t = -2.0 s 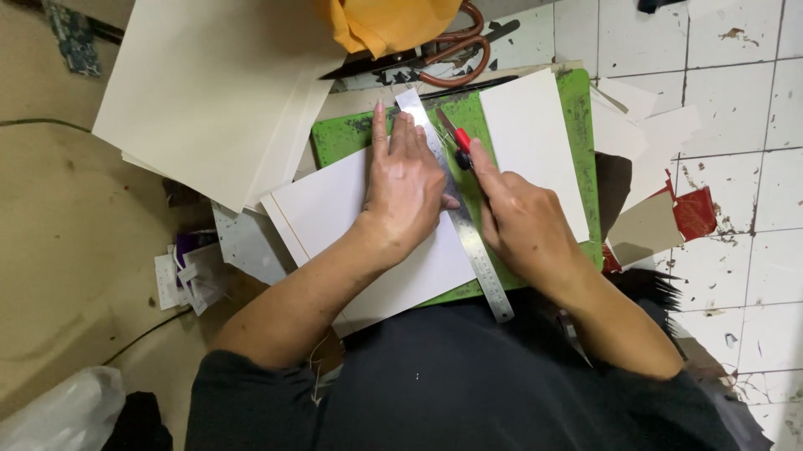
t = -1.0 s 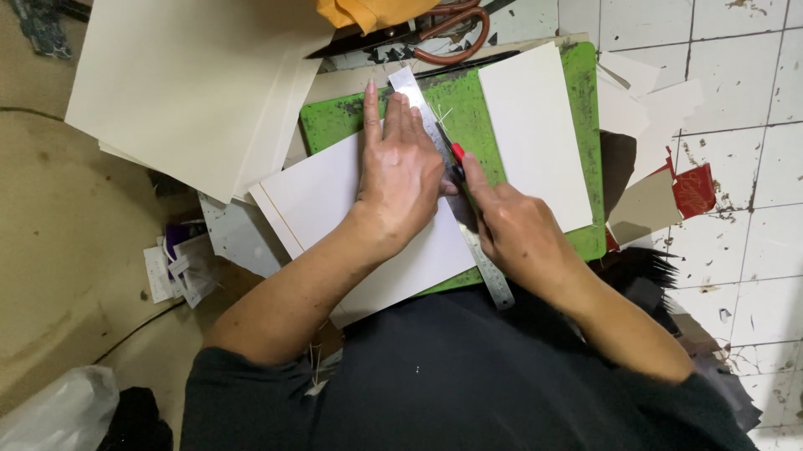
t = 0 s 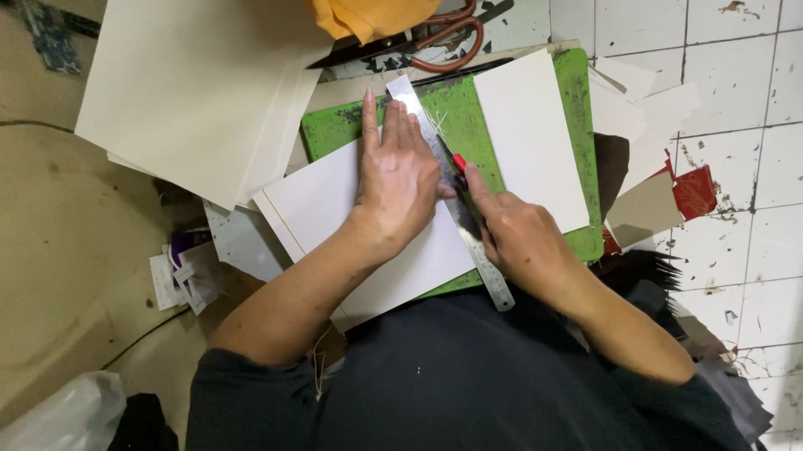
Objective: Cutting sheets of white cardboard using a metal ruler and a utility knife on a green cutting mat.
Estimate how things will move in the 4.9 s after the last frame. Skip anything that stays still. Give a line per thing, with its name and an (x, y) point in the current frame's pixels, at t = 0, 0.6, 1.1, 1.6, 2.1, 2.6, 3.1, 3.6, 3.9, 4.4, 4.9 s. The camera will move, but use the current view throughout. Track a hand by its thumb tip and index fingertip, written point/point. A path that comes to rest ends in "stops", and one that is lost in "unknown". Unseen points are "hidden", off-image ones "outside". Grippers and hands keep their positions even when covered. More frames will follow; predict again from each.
red utility knife: (459, 164) (443, 127) (461, 159) (441, 125) (477, 145) (446, 133) (482, 167) (535, 245) (497, 241) (538, 318) (538, 318)
short metal ruler: (453, 199) (454, 200) (455, 200) (452, 201) (455, 206) (454, 206) (460, 210) (488, 186) (473, 159) (478, 206) (478, 206)
white square template sheet: (389, 269) (393, 271) (394, 269) (394, 268) (389, 265) (389, 262) (383, 261) (391, 240) (387, 264) (379, 294) (377, 281)
stack of square cardboard sheets: (271, 223) (271, 225) (272, 224) (271, 225) (272, 234) (272, 232) (277, 239) (341, 329) (344, 350) (327, 362) (319, 362)
rubber band: (284, 223) (283, 224) (285, 223) (283, 223) (283, 228) (284, 227) (288, 232) (337, 314) (340, 337) (322, 352) (316, 351)
left hand: (456, 188)/(413, 126) (456, 183)/(414, 123) (463, 185)/(414, 122) (455, 193)/(414, 122) (462, 194)/(412, 124) (454, 196)/(415, 124) (456, 198)/(414, 127) (409, 173)/(388, 138) (389, 195)/(381, 188) (374, 218)/(366, 209) (381, 197)/(373, 191)
right hand: (488, 219)/(471, 168) (473, 183)/(454, 133) (489, 212)/(471, 161) (469, 182)/(449, 130) (500, 196)/(484, 140) (462, 182)/(444, 130) (497, 212)/(487, 163) (519, 261)/(534, 224) (493, 255)/(507, 222) (429, 268)/(421, 221) (420, 235)/(407, 178)

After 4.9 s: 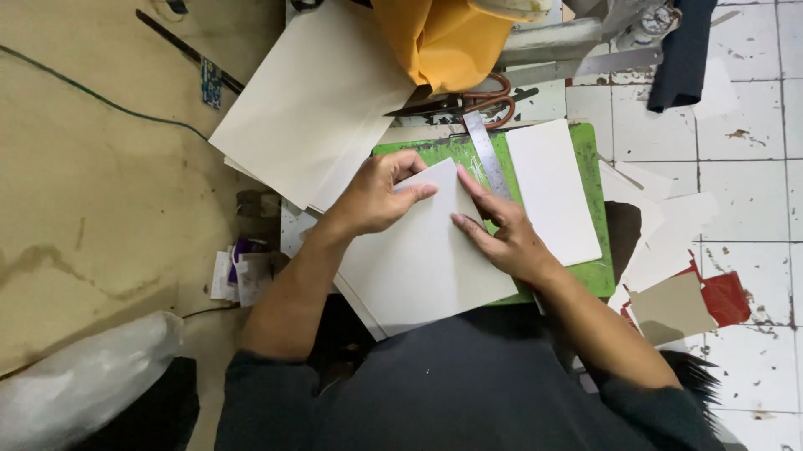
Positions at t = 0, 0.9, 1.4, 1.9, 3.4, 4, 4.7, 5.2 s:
white square template sheet: (420, 253) (421, 238) (431, 230) (438, 233) (451, 257) (537, 210) (523, 207) (493, 199)
stack of square cardboard sheets: (363, 313) (368, 304) (387, 304) (391, 307) (448, 256) (539, 209) (527, 206) (596, 206)
rubber band: (361, 303) (365, 294) (381, 294) (390, 300) (382, 294) (424, 177) hidden hidden
left hand: (434, 189)/(428, 183) (423, 175)/(419, 167) (433, 162)/(429, 148) (435, 166)/(429, 141) (348, 214)/(351, 216) (416, 190)/(425, 180) (474, 183)/(465, 129) (410, 150)/(411, 138)
right hand: (460, 219)/(457, 167) (503, 278)/(503, 244) (514, 265)/(525, 228) (517, 263)/(528, 230) (508, 291)/(497, 275) (593, 247)/(594, 242) (595, 227)/(577, 211) (609, 227)/(593, 200)

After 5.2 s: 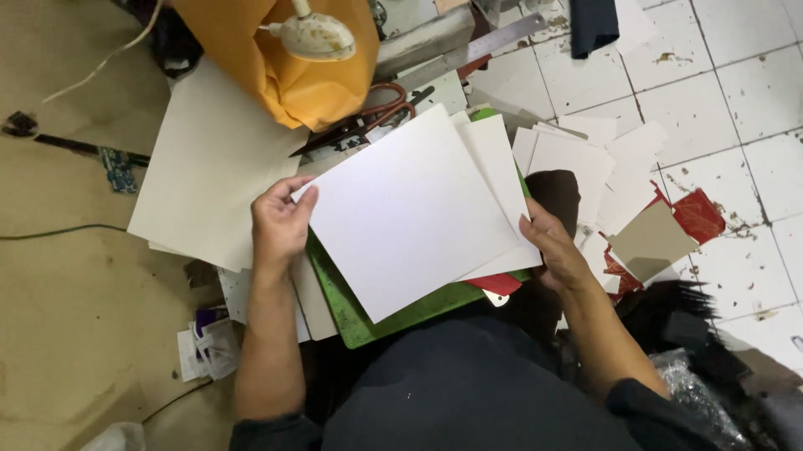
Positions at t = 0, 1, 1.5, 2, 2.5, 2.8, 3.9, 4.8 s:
white square template sheet: (404, 213) (411, 208) (405, 197) (397, 181) (389, 196) (385, 201) (398, 197) (394, 211)
stack of square cardboard sheets: (496, 194) (574, 162) (463, 264) (490, 220) (637, 124) (633, 118) (562, 172) (562, 172)
stack of white cardboard strips: (460, 119) (460, 119) (460, 119) (460, 119) (460, 119) (460, 119) (477, 155) (489, 161)
left hand: (310, 191)/(308, 178) (308, 214)/(303, 215) (295, 207)/(291, 210) (295, 217)/(292, 218) (301, 226)/(297, 226) (302, 226)/(300, 226) (298, 225)/(297, 226) (296, 229)/(294, 230)
right hand: (517, 209)/(501, 184) (679, 149)/(664, 131) (526, 183)/(501, 181) (488, 204)/(499, 182) (764, 86)/(771, 71) (734, 83)/(739, 74) (470, 238)/(496, 179) (485, 228)/(517, 175)

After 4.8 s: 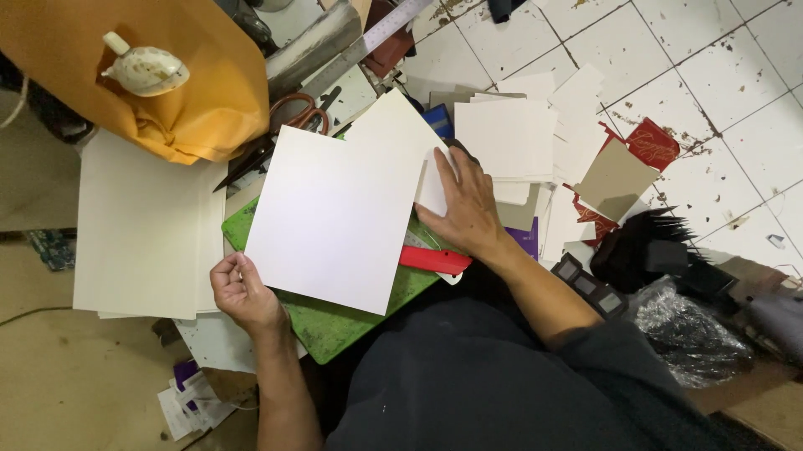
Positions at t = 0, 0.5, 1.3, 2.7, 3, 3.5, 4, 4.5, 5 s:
white square template sheet: (333, 217) (332, 220) (326, 224) (327, 217) (328, 220) (330, 222) (331, 222) (332, 221) (346, 199)
stack of square cardboard sheets: (504, 140) (504, 140) (504, 140) (500, 107) (503, 110) (505, 114) (502, 112) (496, 110) (505, 135)
stack of white cardboard strips: (408, 144) (417, 139) (689, 85) hidden hidden hidden hidden hidden hidden
left hand: (234, 258)/(234, 259) (235, 258)/(234, 260) (238, 259)/(238, 261) (264, 233)/(245, 238) (268, 229)/(248, 230) (271, 229)/(249, 232) (271, 231)/(248, 232) (274, 228)/(250, 230) (278, 217)/(256, 215)
right hand: (420, 211)/(437, 152) (426, 206)/(445, 149) (641, 122)/(710, 108) (511, 135)/(540, 127) (510, 140)/(543, 130) (509, 151)/(543, 135) (508, 151)/(536, 140) (513, 151)/(532, 137) (519, 131)/(543, 122)

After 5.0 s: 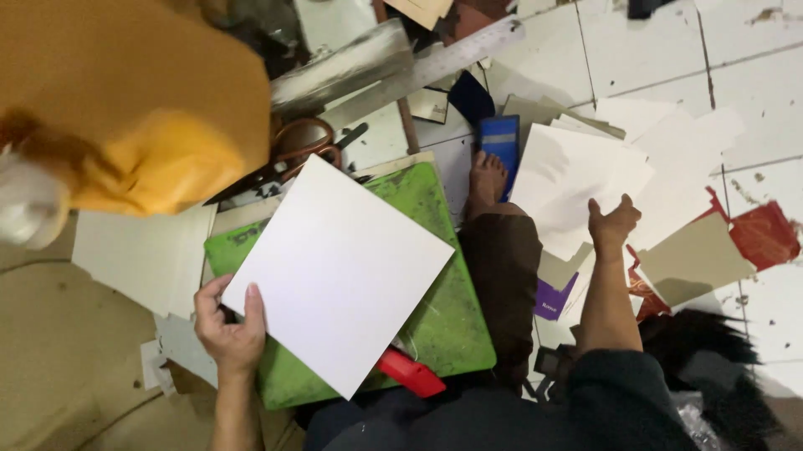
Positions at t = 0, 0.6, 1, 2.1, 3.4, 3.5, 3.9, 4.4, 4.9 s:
red utility knife: (406, 370) (361, 348) (367, 333) (352, 316) stops
short metal ruler: (416, 385) (416, 385) (348, 264) (371, 305) (258, 346) stops
white square template sheet: (336, 273) (259, 315) (209, 368) (204, 379) (207, 397) (210, 394) (202, 405) (202, 394) (168, 370)
left hand: (250, 287)/(228, 279) (164, 331)/(166, 320) (153, 362)/(156, 353) (152, 371)/(154, 360) (159, 340)/(165, 329) (167, 340)/(173, 328) (166, 336)/(170, 328) (168, 336)/(172, 326) (127, 338)/(128, 328)
right hand: (592, 200)/(628, 196) (352, 362)/(356, 317) (363, 336)/(372, 309) (343, 243)/(347, 241) (306, 267)/(292, 250) (256, 248)/(242, 232) (226, 208)/(219, 203) (279, 165)/(290, 176) (292, 304)/(274, 260)

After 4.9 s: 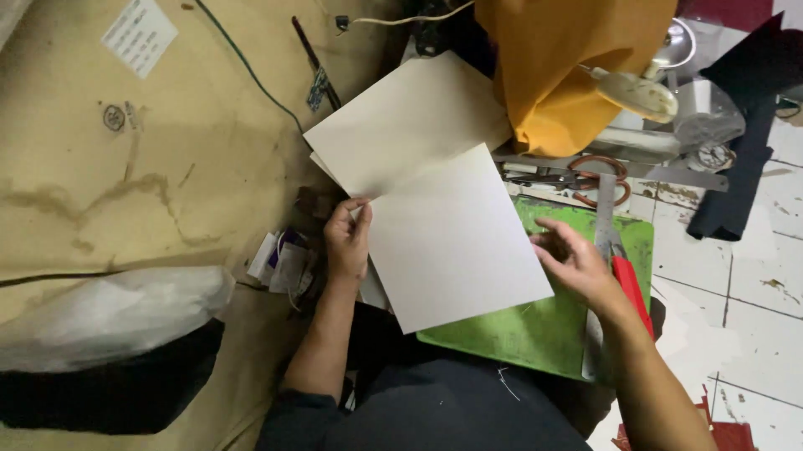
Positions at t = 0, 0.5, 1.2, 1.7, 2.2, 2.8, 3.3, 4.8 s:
white square template sheet: (452, 242) (486, 272) (524, 284) (579, 297) stops
batch of large cream cardboard sheets: (408, 125) (408, 125) (416, 140) (415, 137) (393, 152) (474, 200) (470, 196) (473, 212)
left hand: (366, 205)/(368, 198) (381, 170)/(368, 165) (361, 129)/(332, 127) (361, 128)/(327, 106) (332, 157)/(324, 165) (436, 264)/(425, 248) (478, 214)/(449, 183) (473, 226)/(453, 204)
right hand: (535, 257)/(538, 220) (553, 297)/(552, 280) (604, 323)/(611, 297) (645, 305)/(665, 289) (473, 235)/(470, 226) (500, 235)/(482, 194) (477, 284)/(473, 217) (472, 261)/(460, 220)

